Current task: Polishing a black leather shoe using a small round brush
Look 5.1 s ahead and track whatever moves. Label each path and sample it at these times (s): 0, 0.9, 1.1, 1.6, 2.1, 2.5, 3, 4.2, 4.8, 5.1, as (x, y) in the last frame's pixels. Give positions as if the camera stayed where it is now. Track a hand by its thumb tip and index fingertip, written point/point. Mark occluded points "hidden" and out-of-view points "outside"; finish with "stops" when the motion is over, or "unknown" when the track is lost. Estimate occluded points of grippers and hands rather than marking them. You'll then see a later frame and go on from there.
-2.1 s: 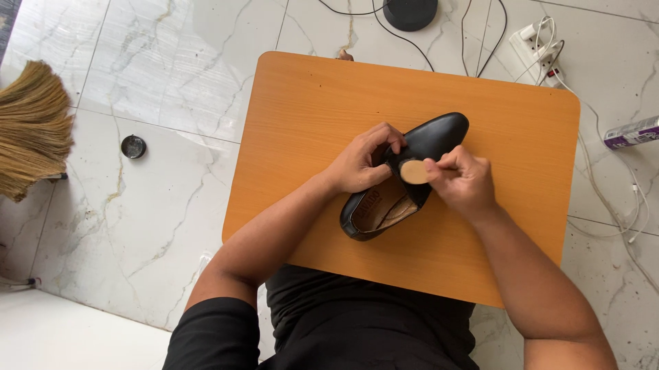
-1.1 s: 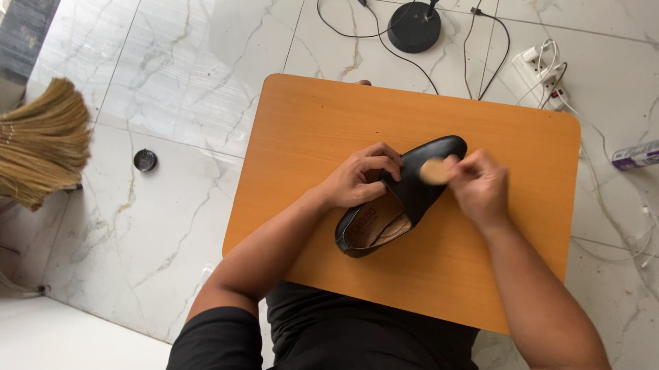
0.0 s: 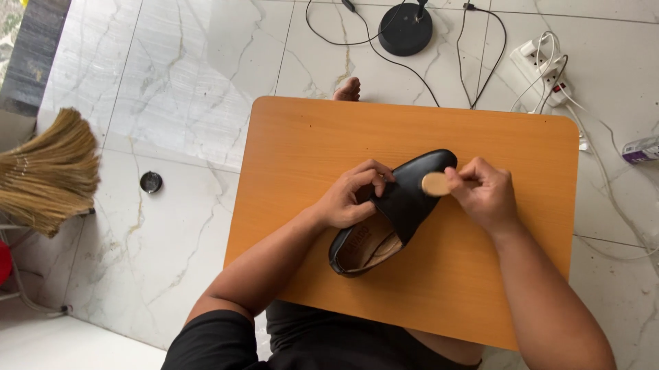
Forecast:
small round wooden brush: (436, 184) (432, 184) (440, 178) (441, 188) (428, 189) (418, 190) (434, 184) stops
black leather shoe: (393, 213) (385, 221) (389, 228) (394, 233) (389, 223) stops
left hand: (377, 203)/(378, 198) (363, 210)/(369, 205) (362, 217)/(373, 210) (378, 228)/(381, 218) (366, 215)/(370, 207) (371, 225)/(383, 193) (367, 221)/(386, 196) stops
right hand: (453, 168)/(464, 181) (449, 170)/(464, 191) (458, 170)/(471, 192) (462, 180)/(474, 202) unknown

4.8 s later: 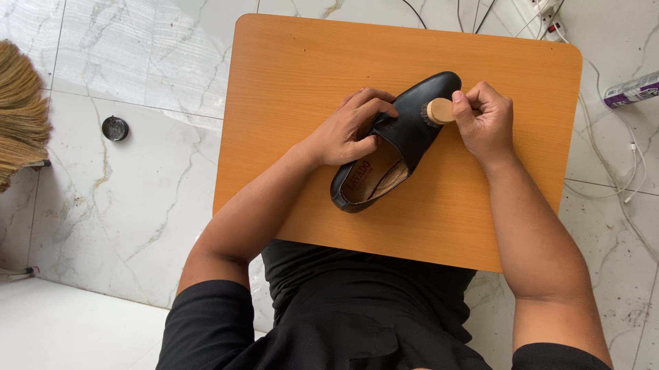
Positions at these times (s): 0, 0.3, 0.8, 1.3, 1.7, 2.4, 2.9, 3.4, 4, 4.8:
small round wooden brush: (440, 111) (440, 110) (440, 110) (438, 112) (439, 111) (440, 111) (440, 110) (426, 126) (416, 150) (411, 152)
left hand: (377, 143)/(396, 117) (376, 143)/(396, 117) (377, 142)/(395, 117) (376, 143)/(395, 117) (375, 143)/(396, 117) (376, 143)/(395, 117) (378, 142)/(396, 116) (377, 137)/(398, 119) (371, 138)/(397, 132) (374, 137)/(387, 131)
right hand: (460, 91)/(463, 113) (459, 92)/(463, 112) (459, 91)/(463, 112) (459, 92)/(463, 113) (458, 91)/(463, 113) (458, 92)/(462, 113) (456, 94)/(461, 112) (447, 104)/(458, 120) (425, 130)/(442, 140) (421, 131)/(439, 145)

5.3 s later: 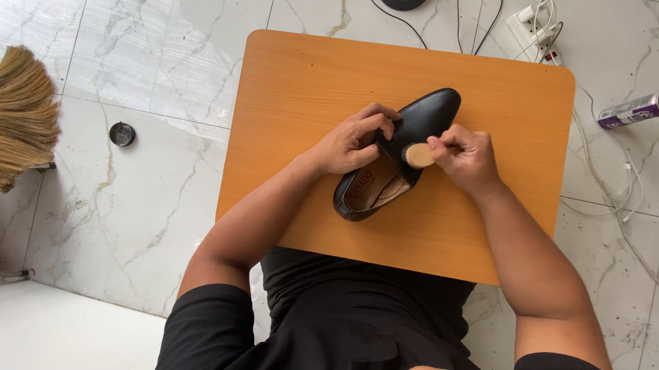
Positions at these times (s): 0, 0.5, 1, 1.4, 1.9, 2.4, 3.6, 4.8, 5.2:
small round wooden brush: (420, 155) (422, 153) (434, 137) (433, 139) (452, 122) (443, 119) (422, 131) (401, 143) (409, 138)
right hand: (430, 137)/(443, 152) (435, 135)/(446, 148) (448, 120)/(455, 133) (448, 122)/(457, 132) (464, 108)/(471, 123) (457, 110)/(466, 126) (437, 120)/(450, 132) (419, 130)/(433, 142) (416, 132)/(432, 141)

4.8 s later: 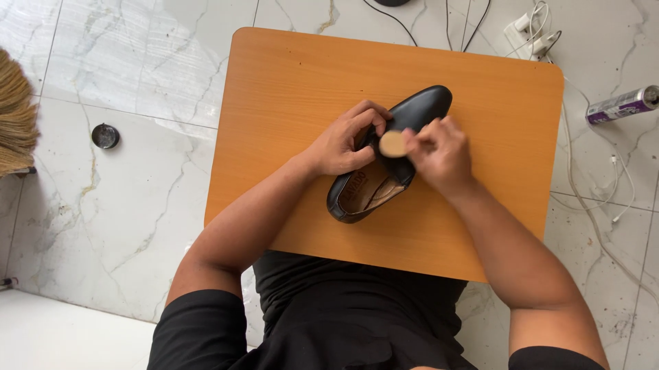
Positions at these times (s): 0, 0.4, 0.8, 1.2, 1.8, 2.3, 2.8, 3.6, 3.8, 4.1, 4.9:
small round wooden brush: (393, 144) (402, 138) (398, 136) (388, 158) (410, 134) (423, 126) (423, 128) (449, 109) (445, 114) (431, 122) (443, 113)
left hand: (370, 150)/(382, 136) (371, 151)/(382, 136) (372, 150)/(381, 137) (370, 150)/(381, 135) (381, 163)/(397, 144) (379, 300)/(449, 279) (411, 278)/(470, 281) (397, 178)/(440, 148) (373, 156)/(415, 116) (371, 144)/(404, 119) (377, 138)/(381, 136)
right hand: (411, 130)/(425, 142) (409, 132)/(425, 141) (410, 129)/(425, 138) (400, 145)/(418, 153) (423, 125)/(439, 137) (440, 113)/(453, 129) (439, 116)/(452, 129) (468, 95)/(468, 111) (471, 95)/(466, 108) (450, 103)/(452, 119) (449, 101)/(461, 117)

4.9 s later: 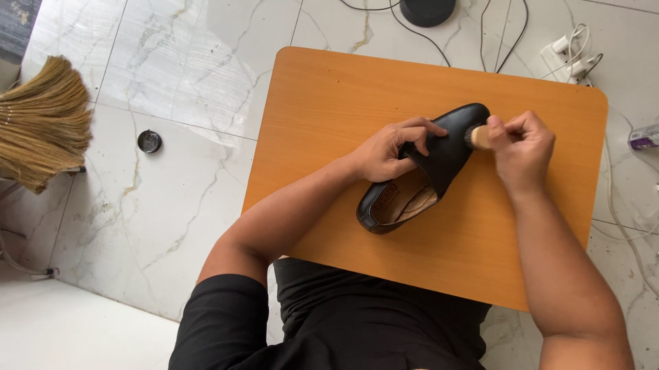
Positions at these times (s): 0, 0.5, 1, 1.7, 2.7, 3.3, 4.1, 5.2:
small round wooden brush: (480, 137) (459, 161) (449, 176) (470, 152) (456, 171) (466, 159) (467, 159) (454, 173)
left hand: (415, 159)/(419, 158) (420, 159)/(421, 156) (421, 165)/(418, 156) (430, 164)/(416, 156) (430, 163)/(415, 152) (423, 162)/(420, 151) (421, 161)/(422, 150) (411, 161)/(417, 153)
right hand: (487, 125)/(499, 141) (472, 139)/(484, 154) (454, 155)/(470, 163) (479, 135)/(490, 145) (463, 151)/(475, 161) (474, 139)/(484, 151) (476, 139)/(484, 152) (459, 158)/(476, 164)

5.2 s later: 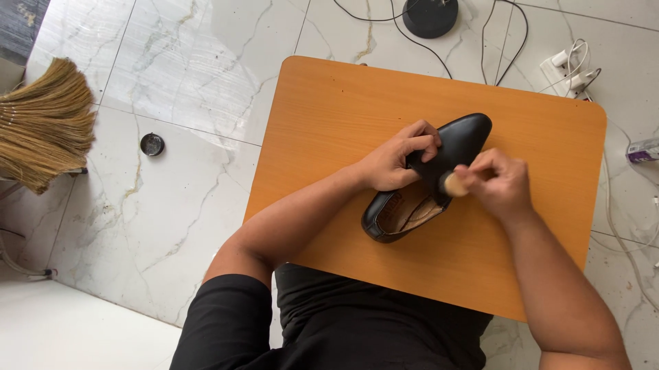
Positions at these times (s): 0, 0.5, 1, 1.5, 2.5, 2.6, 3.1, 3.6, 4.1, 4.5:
small round wooden brush: (455, 184) (478, 158) (470, 165) (465, 172) (466, 172) (466, 172) (466, 171) (461, 174) (452, 184) (457, 177)
left hand: (412, 172)/(419, 165) (418, 176)/(417, 167) (414, 173)/(415, 167) (418, 173)/(415, 165) (419, 174)/(414, 165) (421, 174)/(414, 164) (422, 175)/(414, 164) (423, 173)/(415, 163) (431, 174)/(415, 163) (431, 174)/(417, 165)
right hand: (460, 169)/(476, 176) (481, 148)/(495, 160) (477, 149)/(493, 162) (472, 155)/(488, 168) (472, 154)/(488, 168) (472, 154)/(487, 168) (472, 154)/(486, 168) (466, 160)/(480, 172) (459, 165)/(474, 173) (466, 158)/(480, 167)

